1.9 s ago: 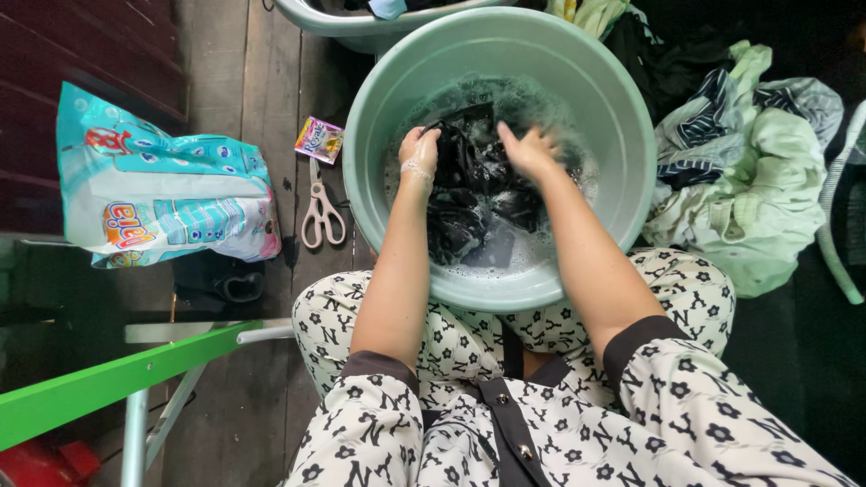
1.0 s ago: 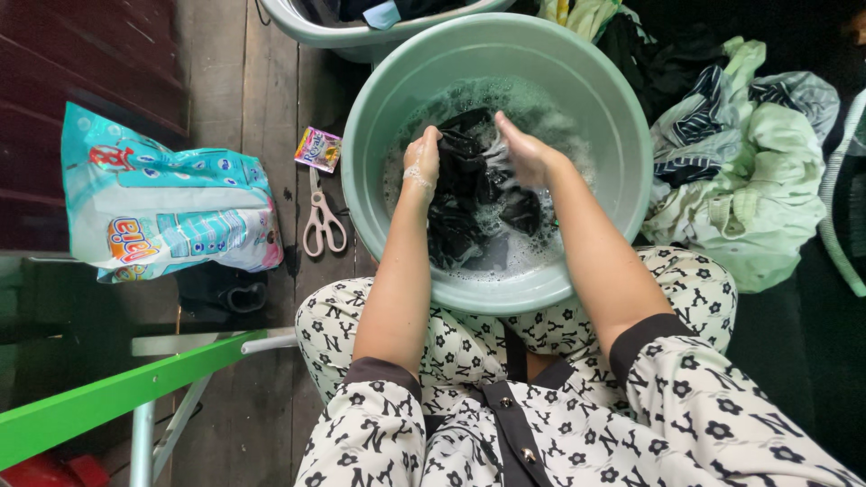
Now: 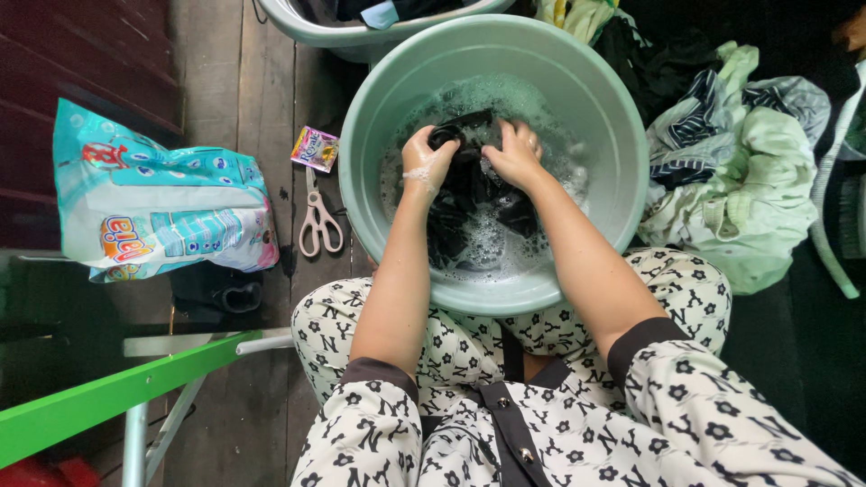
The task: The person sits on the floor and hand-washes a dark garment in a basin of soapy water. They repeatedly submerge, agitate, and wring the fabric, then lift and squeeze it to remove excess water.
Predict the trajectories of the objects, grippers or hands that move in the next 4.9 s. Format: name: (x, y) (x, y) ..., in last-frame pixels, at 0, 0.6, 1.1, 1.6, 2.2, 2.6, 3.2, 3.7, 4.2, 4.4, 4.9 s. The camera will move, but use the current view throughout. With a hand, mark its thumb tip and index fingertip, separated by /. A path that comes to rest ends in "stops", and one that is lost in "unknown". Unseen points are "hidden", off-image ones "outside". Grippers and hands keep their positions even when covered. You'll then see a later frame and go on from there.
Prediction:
black garment: (471, 176) (461, 156) (491, 176) (475, 166) (465, 202) (456, 157) (484, 185) (482, 186) (515, 158) (521, 156) (480, 151)
left hand: (459, 137)/(450, 133) (389, 105)/(376, 103) (468, 166)/(461, 163) (433, 134)/(440, 140) (382, 149)/(389, 141) (402, 132)/(421, 123) (467, 134)/(481, 132) (468, 114)/(454, 137) (492, 161)/(476, 139) (476, 153)/(479, 136) (449, 150)/(455, 152)
right hand: (487, 150)/(506, 118) (530, 135)/(523, 127) (595, 134)/(574, 134) (514, 69)/(498, 72) (406, 117)/(398, 123) (487, 59)/(451, 64) (468, 111)/(483, 122) (487, 171)/(491, 127) (606, 103)/(585, 105) (660, 68)/(617, 89) (453, 187)/(463, 177)

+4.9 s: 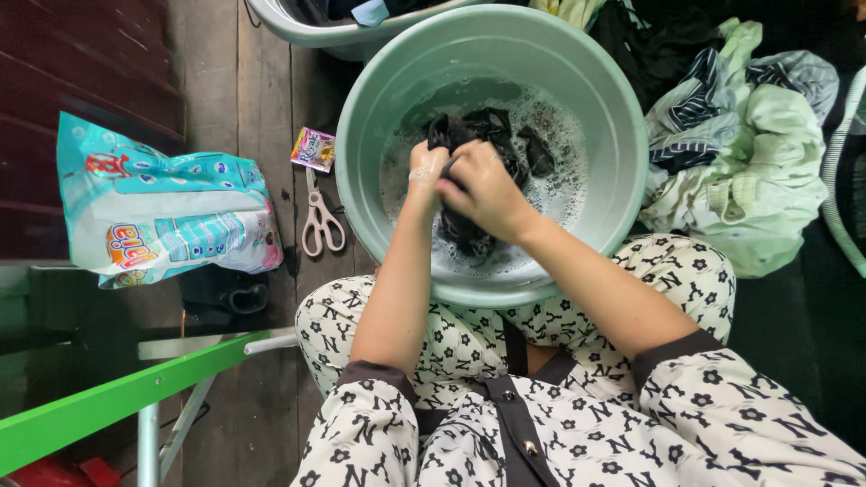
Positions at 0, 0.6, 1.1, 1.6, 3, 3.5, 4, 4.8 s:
black garment: (474, 149) (486, 139) (471, 180) (510, 140) (500, 183) (516, 157) (504, 180) (517, 162)
left hand: (445, 149)/(451, 151) (482, 130)/(498, 147) (455, 159)/(463, 144) (436, 147)/(445, 118) (496, 164)/(476, 128) (458, 131)/(470, 126) (481, 129)/(493, 125) (465, 122)/(480, 125)
right hand: (446, 186)/(456, 176) (459, 169)/(492, 178) (485, 175)/(495, 171) (605, 87)/(581, 70) (501, 136)/(489, 136) (677, 42)/(623, 44) (491, 113)/(513, 106) (531, 104)/(540, 94)

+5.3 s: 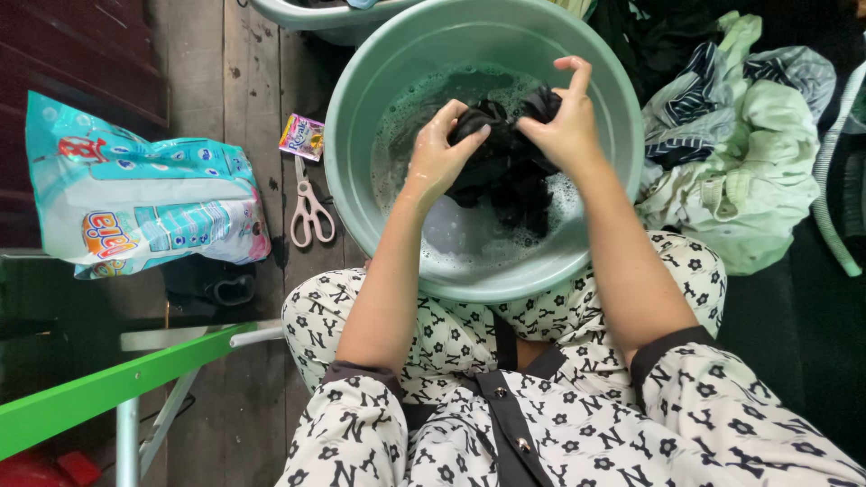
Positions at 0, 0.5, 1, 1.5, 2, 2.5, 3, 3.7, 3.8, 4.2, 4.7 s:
black garment: (505, 162) (512, 171) (532, 159) (511, 176) (540, 172) (504, 180) (486, 185) (476, 184) (476, 183) (491, 185) (502, 177)
left hand: (489, 129)/(474, 124) (486, 183)/(478, 149) (491, 132)/(492, 130) (493, 162)/(485, 129) (477, 151)/(483, 136) (426, 146)/(448, 124) (415, 161)/(422, 146) (449, 252)/(444, 250) (452, 244)/(446, 244) (452, 183)/(449, 167) (462, 147)/(459, 156)
right hand: (520, 122)/(553, 69) (506, 138)/(504, 136) (565, 118)/(560, 76) (529, 131)/(514, 118) (648, 84)/(627, 108) (564, 146)/(558, 116) (547, 132)/(538, 129) (498, 258)/(477, 237) (490, 253)/(478, 242) (540, 130)/(533, 141) (559, 124)/(547, 132)

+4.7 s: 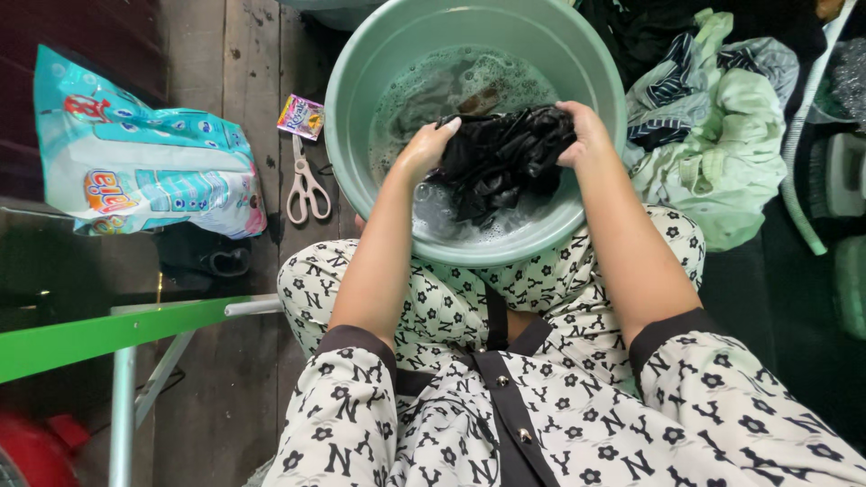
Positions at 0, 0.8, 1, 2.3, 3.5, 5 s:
black garment: (498, 157) (468, 145) (454, 149) (471, 138) (523, 143) (493, 156)
left hand: (458, 125)/(455, 135) (378, 122)/(394, 121) (369, 121)/(385, 118) (350, 69)/(382, 75) (470, 103)/(484, 114) (469, 109)/(475, 102)
right hand: (557, 102)/(544, 111) (478, 52)/(473, 50) (444, 52)/(446, 48) (503, 112)/(490, 112) (474, 117)/(488, 124) (496, 140)/(498, 114)

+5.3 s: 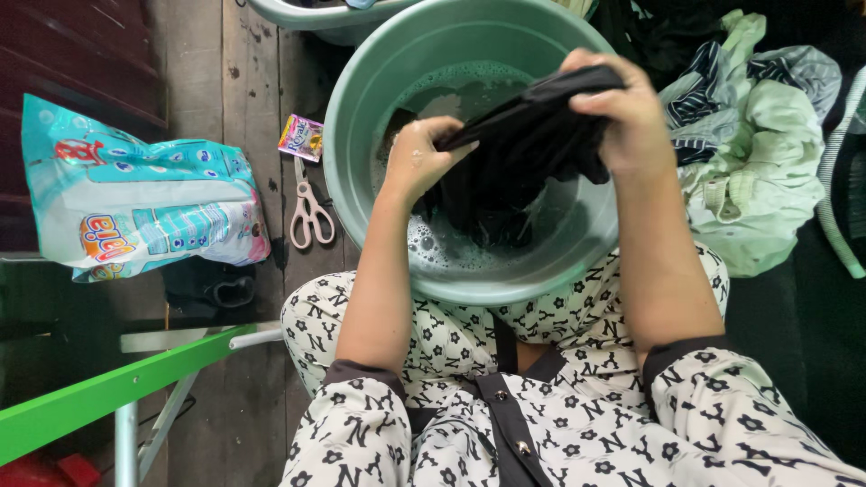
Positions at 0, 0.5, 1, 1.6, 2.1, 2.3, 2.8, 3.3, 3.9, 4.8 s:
black garment: (514, 152) (522, 160) (515, 163) (475, 194) (474, 196) (473, 197) (473, 202) (467, 200) stops
left hand: (471, 147)/(462, 135) (441, 118)/(465, 119) (452, 125)/(456, 141) (426, 185)/(420, 174) (442, 167)/(432, 153) (443, 157)/(437, 157) (447, 164)/(427, 175) (424, 151)/(420, 139) (438, 147)/(435, 143) (433, 151)/(426, 150)
right hand: (586, 96)/(579, 79) (451, 155)/(461, 159) (434, 194)/(454, 193) (479, 177)/(500, 171) (474, 141)/(493, 129) (477, 140)/(502, 128) (477, 140)/(502, 133) (471, 140)/(488, 132) (485, 126)/(503, 125) (481, 129)/(496, 137)

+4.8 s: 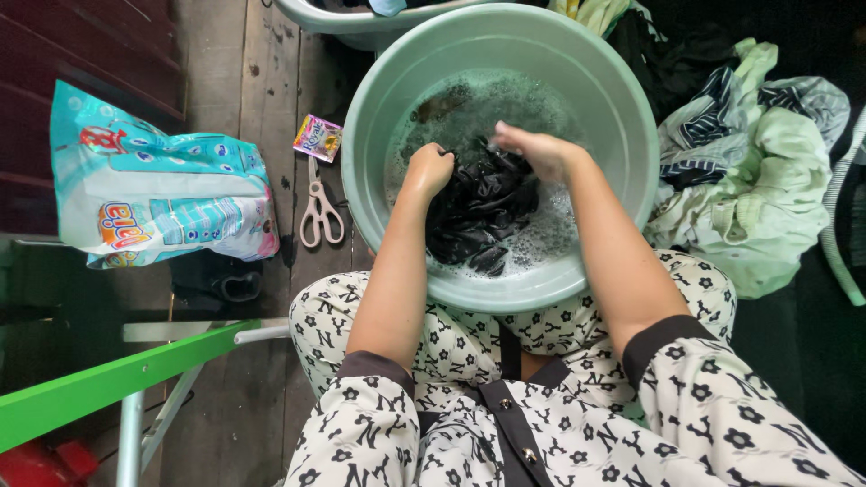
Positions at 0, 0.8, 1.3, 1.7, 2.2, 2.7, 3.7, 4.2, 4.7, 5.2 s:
left hand: (450, 156)/(443, 155) (451, 157)/(443, 153) (456, 152)/(451, 148) (464, 147)/(464, 143) (464, 146)/(463, 142) (464, 146)/(464, 143) (458, 144)/(454, 143) (461, 141)/(458, 139) stops
right hand: (500, 138)/(513, 146) (499, 144)/(528, 140) (499, 142)/(525, 143) (505, 140)/(528, 141) (499, 153)/(530, 145) (500, 142)/(518, 144) (499, 139)/(504, 155) (500, 136)/(505, 150) (507, 127)/(529, 134) (506, 137)/(529, 135)

